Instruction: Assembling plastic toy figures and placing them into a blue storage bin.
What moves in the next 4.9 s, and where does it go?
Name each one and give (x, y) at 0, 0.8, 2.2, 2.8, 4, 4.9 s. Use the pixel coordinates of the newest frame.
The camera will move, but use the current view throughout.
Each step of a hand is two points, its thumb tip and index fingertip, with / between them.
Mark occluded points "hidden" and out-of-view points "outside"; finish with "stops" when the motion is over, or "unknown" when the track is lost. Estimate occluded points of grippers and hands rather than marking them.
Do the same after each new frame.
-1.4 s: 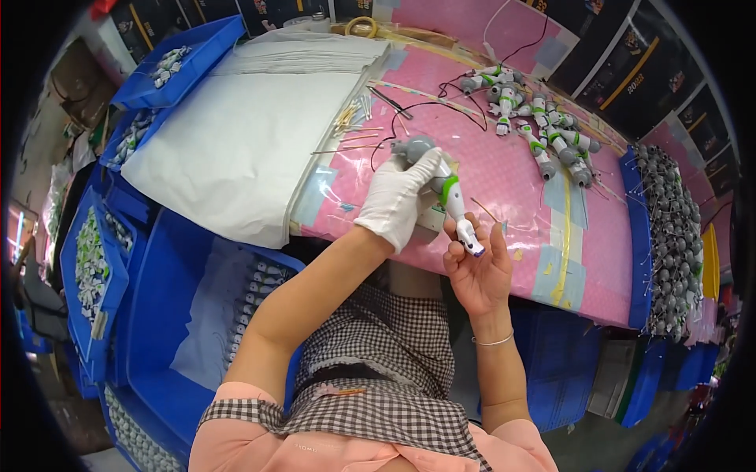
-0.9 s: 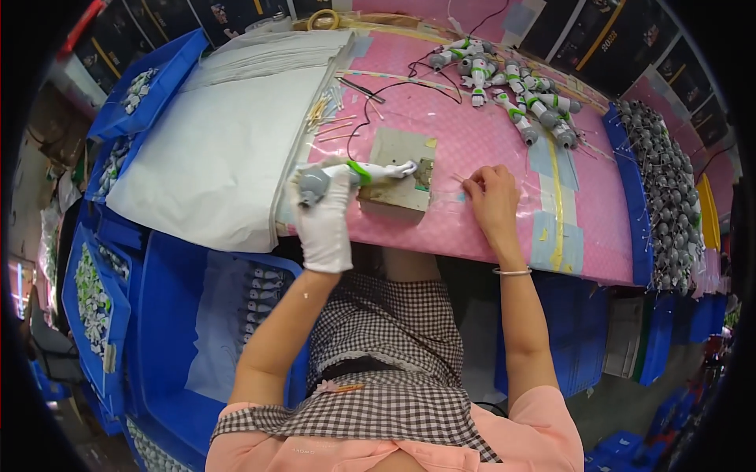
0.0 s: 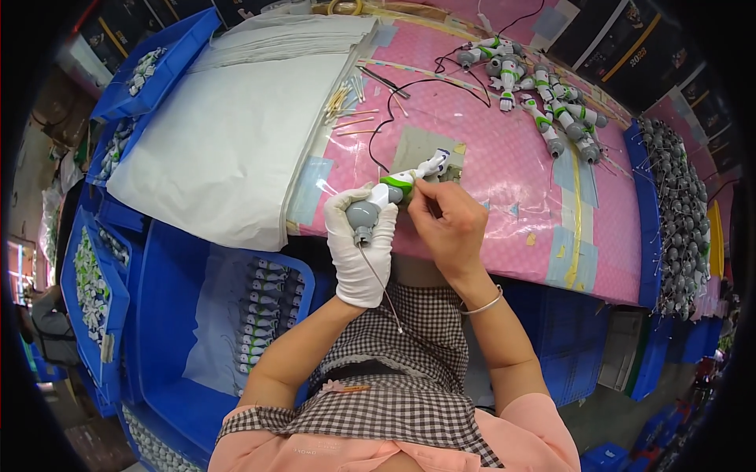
white, green and grey toy robot arm: (396, 189) (391, 187) (339, 182) (372, 226) (415, 231) (208, 327)
thin wooden stick: (417, 184) (405, 193) (488, 178) stops
left hand: (389, 211)/(364, 194) (390, 209)/(363, 193) (286, 134)/(346, 119) (347, 176)/(395, 186) (423, 203)/(432, 211) (210, 317)/(206, 323)
right hand: (418, 193)/(421, 185) (410, 200)/(413, 195) (497, 186)/(502, 171) (438, 244)/(429, 222) (463, 183)/(460, 197) (559, 136)/(566, 120)

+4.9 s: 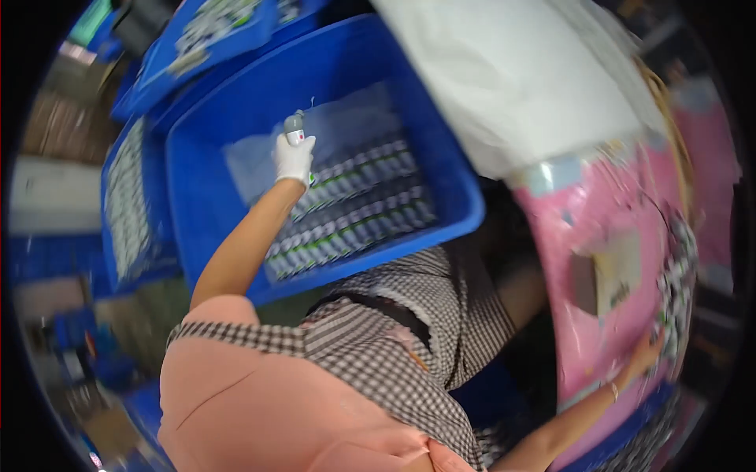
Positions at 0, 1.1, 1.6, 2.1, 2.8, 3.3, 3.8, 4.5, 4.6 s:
white, green and grey toy robot arm: hidden (566, 246) (600, 220) (608, 256) (623, 263) (611, 261) stops
thin wooden stick: (618, 308) (618, 308) (618, 308) (618, 308) (609, 296) (590, 260) (592, 266) stops
left hand: (312, 136)/(299, 137) (507, 162)/(516, 144) (582, 162)/(595, 174) (601, 182)/(616, 213) (602, 222)/(604, 206) (594, 242)/(589, 230) stops
right hand: (649, 328)/(660, 326) (624, 254)/(620, 243) (581, 290)/(576, 244) (523, 290)/(546, 276) (617, 310)/(623, 311) (583, 272)/(593, 270) (589, 275)/(597, 276) (585, 274)/(589, 279) (587, 275)/(591, 279)

